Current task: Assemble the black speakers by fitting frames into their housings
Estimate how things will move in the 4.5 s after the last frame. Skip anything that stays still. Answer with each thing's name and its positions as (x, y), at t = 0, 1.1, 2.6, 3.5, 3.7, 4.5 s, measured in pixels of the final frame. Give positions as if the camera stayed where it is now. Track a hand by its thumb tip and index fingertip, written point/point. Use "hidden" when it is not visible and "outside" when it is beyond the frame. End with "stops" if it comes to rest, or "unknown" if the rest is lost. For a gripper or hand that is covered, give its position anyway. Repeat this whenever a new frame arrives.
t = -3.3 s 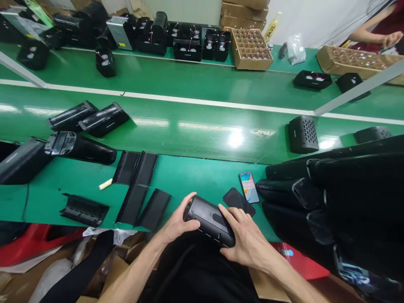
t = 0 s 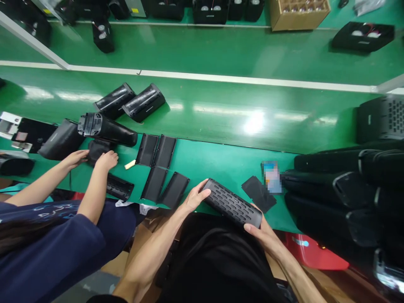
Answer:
black speaker with perforated grille: (232, 203) (295, 112) stops
curved black grille frame: (174, 190) (178, 190) (232, 213) (231, 211) stops
left hand: (209, 191)/(209, 179) (174, 182)/(173, 181) (210, 198)/(211, 199) (207, 202)/(207, 197) stops
right hand: (247, 223)/(249, 204) (255, 136)/(257, 139) (256, 210)/(248, 202) (254, 205)/(248, 197) stops

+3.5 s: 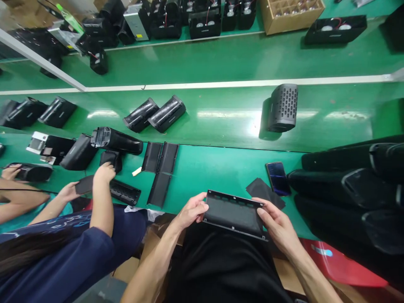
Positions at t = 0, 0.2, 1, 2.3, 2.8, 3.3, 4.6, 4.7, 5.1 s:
curved black grille frame: (234, 215) (235, 214) (234, 214) (182, 180) (174, 202) (192, 187) (214, 195) (211, 194) (228, 203)
black speaker housing: (167, 114) (167, 114) (167, 114) (167, 114) (188, 134) (235, 178) (208, 196) (204, 192) (223, 198)
left hand: (209, 206)/(210, 201) (210, 205)/(210, 200) (209, 207)/(212, 199) (166, 188)/(185, 174) (155, 209)/(174, 185) (172, 185)/(202, 172) (210, 182)/(221, 171) (209, 178)/(216, 171) (203, 186)/(209, 177)
right hand: (258, 207)/(252, 199) (258, 207)/(252, 199) (256, 209)/(252, 200) (198, 137)/(201, 140) unknown

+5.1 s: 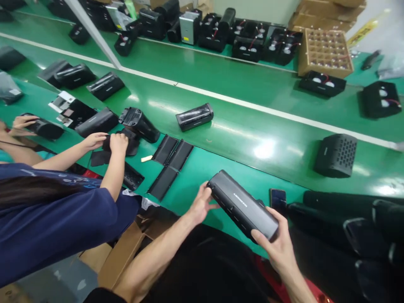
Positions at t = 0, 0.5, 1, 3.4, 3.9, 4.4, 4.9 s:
curved black grille frame: (232, 212) (236, 235) (235, 227) (230, 226) (234, 207) (281, 141) (289, 144)
black speaker housing: (244, 205) (240, 222) (235, 217) (232, 217) (235, 204) (275, 142) (284, 144)
left hand: (214, 189)/(216, 183) (220, 208)/(217, 196) (218, 203)/(213, 203) (212, 203)/(209, 199) (204, 183)/(205, 183) (180, 141)/(179, 143) (187, 142)/(185, 144)
right hand: (251, 226)/(264, 207) (259, 238)/(258, 222) (251, 214)/(249, 212) (249, 224)/(248, 222) (252, 210)/(250, 208) (282, 152)/(267, 154) (268, 166)/(264, 170)

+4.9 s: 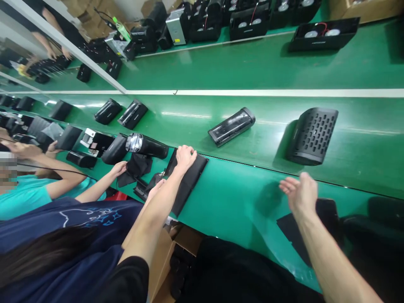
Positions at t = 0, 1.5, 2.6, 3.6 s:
curved black grille frame: (196, 167) (260, 245) (257, 243) (255, 242)
left hand: (195, 152)/(193, 155) (231, 222)/(230, 222) (229, 223)/(229, 221) (229, 225)/(229, 220)
right hand: (298, 169)/(294, 173) (286, 240)/(281, 232) stops

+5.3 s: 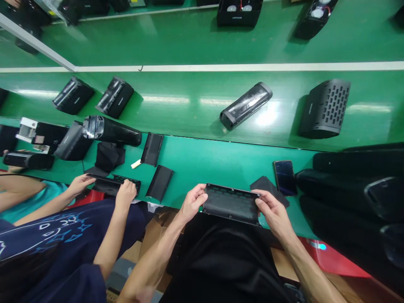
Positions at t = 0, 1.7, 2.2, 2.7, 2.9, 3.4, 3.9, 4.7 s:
curved black grille frame: (231, 205) (196, 185) (188, 194) (201, 193) (212, 190) (216, 196) (218, 187) (234, 224)
black speaker housing: (246, 106) (258, 107) (260, 136) (263, 184) (235, 199) (223, 200) (225, 190) (236, 214)
left hand: (207, 194)/(209, 190) (172, 177)/(203, 171) (169, 179)/(197, 170) (182, 181)/(208, 172) (200, 181)/(221, 174) (210, 184)/(224, 168) (213, 175)/(223, 169) (211, 199)/(212, 182)
right hand: (255, 197)/(251, 192) (252, 109)/(253, 117) unknown

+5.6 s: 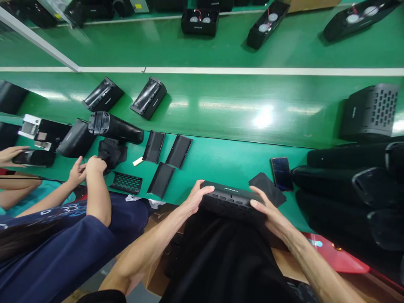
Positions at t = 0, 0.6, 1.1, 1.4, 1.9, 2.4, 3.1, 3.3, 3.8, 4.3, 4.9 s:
curved black grille frame: (232, 207) (233, 213) (238, 226) (237, 224) (236, 219) (236, 222) (236, 204) (238, 204) (240, 191) (290, 93) (296, 93)
black speaker housing: (232, 197) (238, 198) (240, 210) (238, 208) (237, 206) (238, 209) (236, 200) (239, 200) (241, 188) (283, 96) (288, 97)
curved black grille frame: (179, 151) (179, 151) (179, 151) (179, 151) (179, 151) (179, 151) (179, 151) (179, 151) (179, 151) (181, 151) (209, 159)
left hand: (211, 186)/(207, 181) (223, 200)/(219, 171) (212, 211)/(211, 184) (213, 202)/(209, 183) (213, 201)/(209, 185) (215, 204)/(213, 187) (212, 190)/(213, 180) (213, 193)/(213, 178) (213, 181)/(210, 165) (176, 153)/(175, 150) (197, 151)/(195, 156)
right hand: (257, 198)/(253, 188) (249, 219)/(245, 180) (259, 230)/(264, 203) (259, 221)/(260, 201) (255, 214)/(257, 196) (257, 214)/(259, 198) (256, 209)/(255, 197) (257, 214)/(257, 199) (258, 204)/(254, 193) (286, 99)/(282, 103) (228, 172)/(228, 167)

